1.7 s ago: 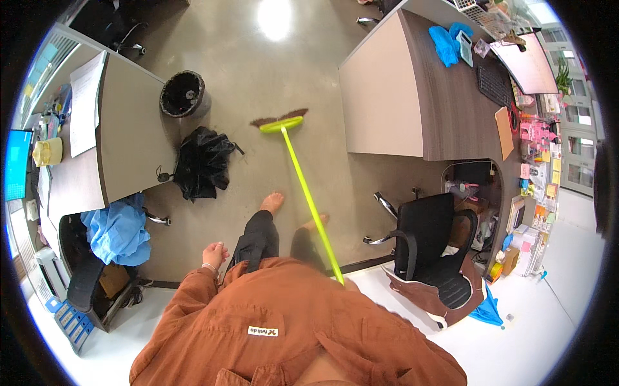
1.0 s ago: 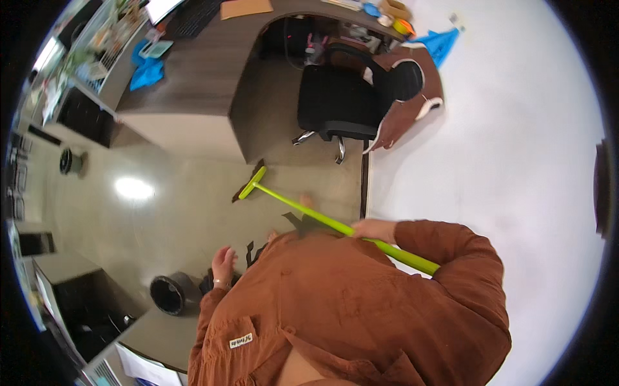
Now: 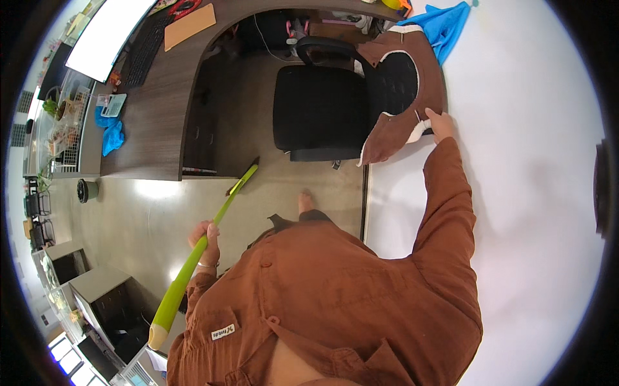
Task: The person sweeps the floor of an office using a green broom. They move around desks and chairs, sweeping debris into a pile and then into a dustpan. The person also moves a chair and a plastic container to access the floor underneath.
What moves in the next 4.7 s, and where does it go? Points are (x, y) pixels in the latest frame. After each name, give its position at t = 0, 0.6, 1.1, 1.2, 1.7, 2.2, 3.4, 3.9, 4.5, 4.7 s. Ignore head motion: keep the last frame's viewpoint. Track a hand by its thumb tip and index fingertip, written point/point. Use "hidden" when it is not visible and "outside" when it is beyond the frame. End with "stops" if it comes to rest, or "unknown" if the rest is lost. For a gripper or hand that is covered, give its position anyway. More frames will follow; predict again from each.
green broom: (215, 222) (222, 197) (216, 179) (216, 177) (205, 169) (276, 111) (357, 136) (339, 117) (364, 125) (365, 104)
black office chair draped with a brown jacket: (348, 106) (359, 98) (336, 86) (326, 82) (296, 62) (294, 48) (315, 60) (327, 57) stops
left hand: (213, 224)/(216, 226) (220, 188)/(224, 199) (236, 160)/(237, 175) (235, 159)/(236, 174) (216, 154)/(219, 167) (291, 129)/(283, 135) (312, 36)/(303, 29) (320, 35)/(312, 29) stops
right hand: (428, 108)/(434, 113) (419, 117)/(421, 117) (373, 113)/(379, 109) (362, 104)/(370, 100) (324, 73)/(334, 71) (311, 113)/(317, 116) (355, 201)/(359, 200) (340, 146)/(340, 151) (373, 183)/(374, 189) (373, 145)/(373, 154)

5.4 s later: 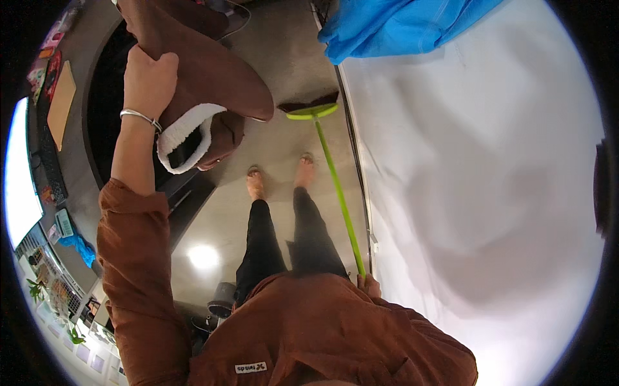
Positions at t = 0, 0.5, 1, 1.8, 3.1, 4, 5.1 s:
green broom: (336, 181) (331, 125) (331, 172) (333, 199) (283, 239) (300, 324) (335, 316)
black office chair draped with a brown jacket: (189, 87) (195, 92) (194, 86) (191, 90) (201, 118) stops
left hand: (168, 53)/(153, 53) (164, 49)/(154, 55) (168, 50)/(153, 50) (163, 39)/(146, 41) (261, 355)/(243, 350) outside outside
right hand: (358, 270)/(363, 276) (350, 203)/(353, 210) (356, 260)/(360, 263) (353, 273)/(358, 277) (276, 222)/(275, 210) (266, 314)/(274, 306) (307, 267)/(317, 264)

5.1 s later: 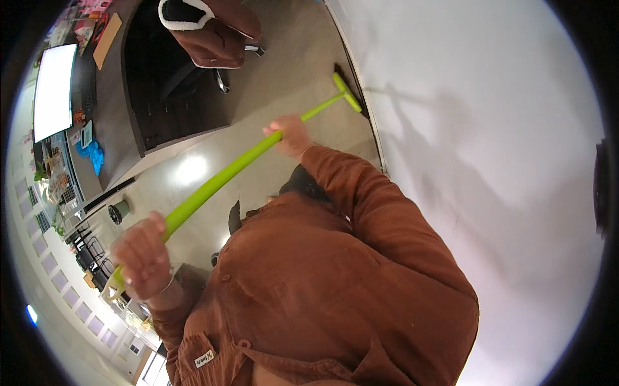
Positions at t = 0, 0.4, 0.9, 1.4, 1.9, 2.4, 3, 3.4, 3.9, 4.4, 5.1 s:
green broom: (261, 148) (246, 144) (193, 206) (185, 243) (217, 237) (174, 259) (204, 266) (177, 279) (229, 212) (231, 206) (190, 234)
left hand: (132, 278)/(143, 276) (161, 265)/(169, 271) (158, 326)/(167, 325) (157, 347)/(170, 345) (170, 291)/(174, 290) (147, 350)/(151, 348) (166, 334)/(173, 331) (179, 350)/(181, 342) (223, 290)/(217, 283) (239, 282)/(241, 280) (235, 289)/(239, 286)
right hand: (265, 133)/(278, 136) (255, 132)/(260, 130) (211, 190)/(214, 186) (204, 237)/(207, 235) (250, 198)/(257, 197) (185, 256)/(188, 253) (233, 229)/(241, 226) (193, 244)/(195, 242) (269, 209)/(272, 209) (260, 198)/(265, 197) (200, 230)/(202, 226)

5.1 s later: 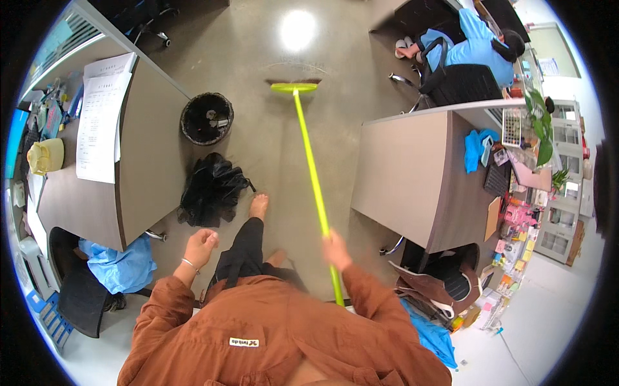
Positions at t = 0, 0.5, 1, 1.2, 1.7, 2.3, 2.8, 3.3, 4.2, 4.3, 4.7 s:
green broom: (313, 179) (292, 154) (335, 154) (348, 189) (363, 100) (340, 93) (315, 81) (321, 30) (344, 16) (358, 18) outside
left hand: (215, 236)/(215, 238) (206, 235)/(209, 240) (202, 240)/(207, 245) (214, 224)/(218, 229) (233, 200)/(237, 206) (254, 181)/(257, 188) (239, 175)/(244, 181) (203, 123)/(207, 129) (204, 50)/(206, 54) (230, 19)/(230, 21) outside
right hand: (324, 236)/(326, 237) (303, 196)/(303, 201) (357, 231)/(355, 236) (374, 263)/(371, 264) (371, 125)/(371, 129) (360, 135)/(361, 138) (353, 128)/(354, 133) (325, 43)/(325, 46) (349, 38)/(347, 43) (355, 23)/(354, 26) outside

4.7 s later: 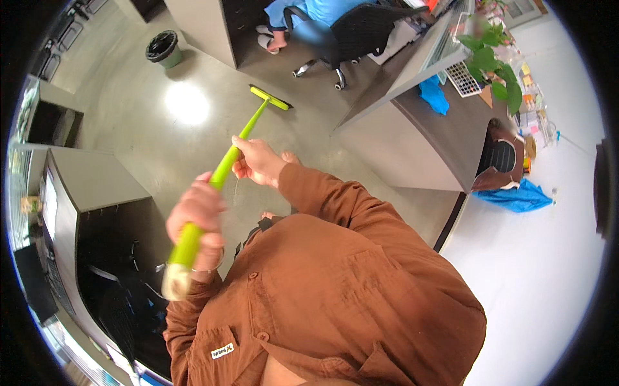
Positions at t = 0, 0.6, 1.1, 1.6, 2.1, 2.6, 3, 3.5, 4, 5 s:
green broom: (235, 152) (300, 76) (253, 62) (232, 58) (257, 59) (195, 66) (198, 85) (259, 134) (225, 118) (259, 83)
left hand: (235, 249)/(219, 223) (281, 67)/(264, 80) (188, 4)/(177, 43) (202, 33)/(199, 54) (197, 13)/(190, 43) (176, 10)/(170, 45) (233, 82)/(209, 75) (212, 227)/(209, 229) (215, 235)/(219, 237) (207, 205)/(213, 206)
right hand: (237, 144)/(236, 149) (298, 87)/(304, 88) (233, 98)/(241, 103) (224, 82)/(230, 85) (259, 92)/(267, 91) (199, 96)/(202, 90) (200, 91)/(203, 95) (328, 164)/(330, 167) (266, 127)/(270, 128) (320, 88)/(329, 89)

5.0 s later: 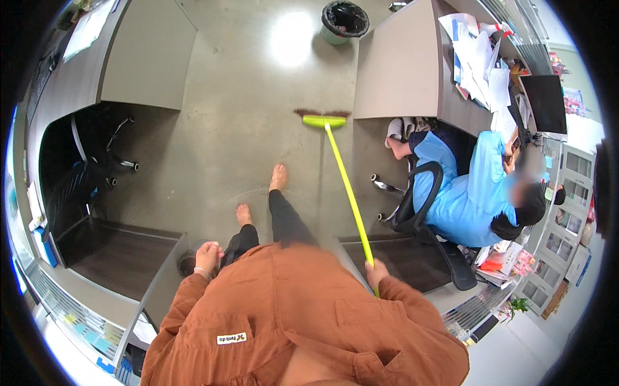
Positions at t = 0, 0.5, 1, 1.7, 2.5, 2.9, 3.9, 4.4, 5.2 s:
green broom: (348, 189) (322, 136) (273, 161) (275, 79) (301, 49) (295, 38) outside outside outside
left hand: (216, 243)/(219, 245) (206, 244)/(208, 246) (197, 233)/(200, 235) (147, 207)/(149, 210) (154, 144)/(157, 148) (163, 109)/(165, 114) (163, 28)/(163, 34) (163, 25)/(163, 30) (173, 9)/(173, 12)
right hand: (366, 262)/(368, 266) (332, 173)/(335, 179) (313, 235)/(314, 238) (275, 98)/(275, 109) (303, 79)/(305, 87) (311, 100)/(312, 109) (269, 23)/(272, 33) (261, 5)/(264, 16) (286, 6)/(286, 15)

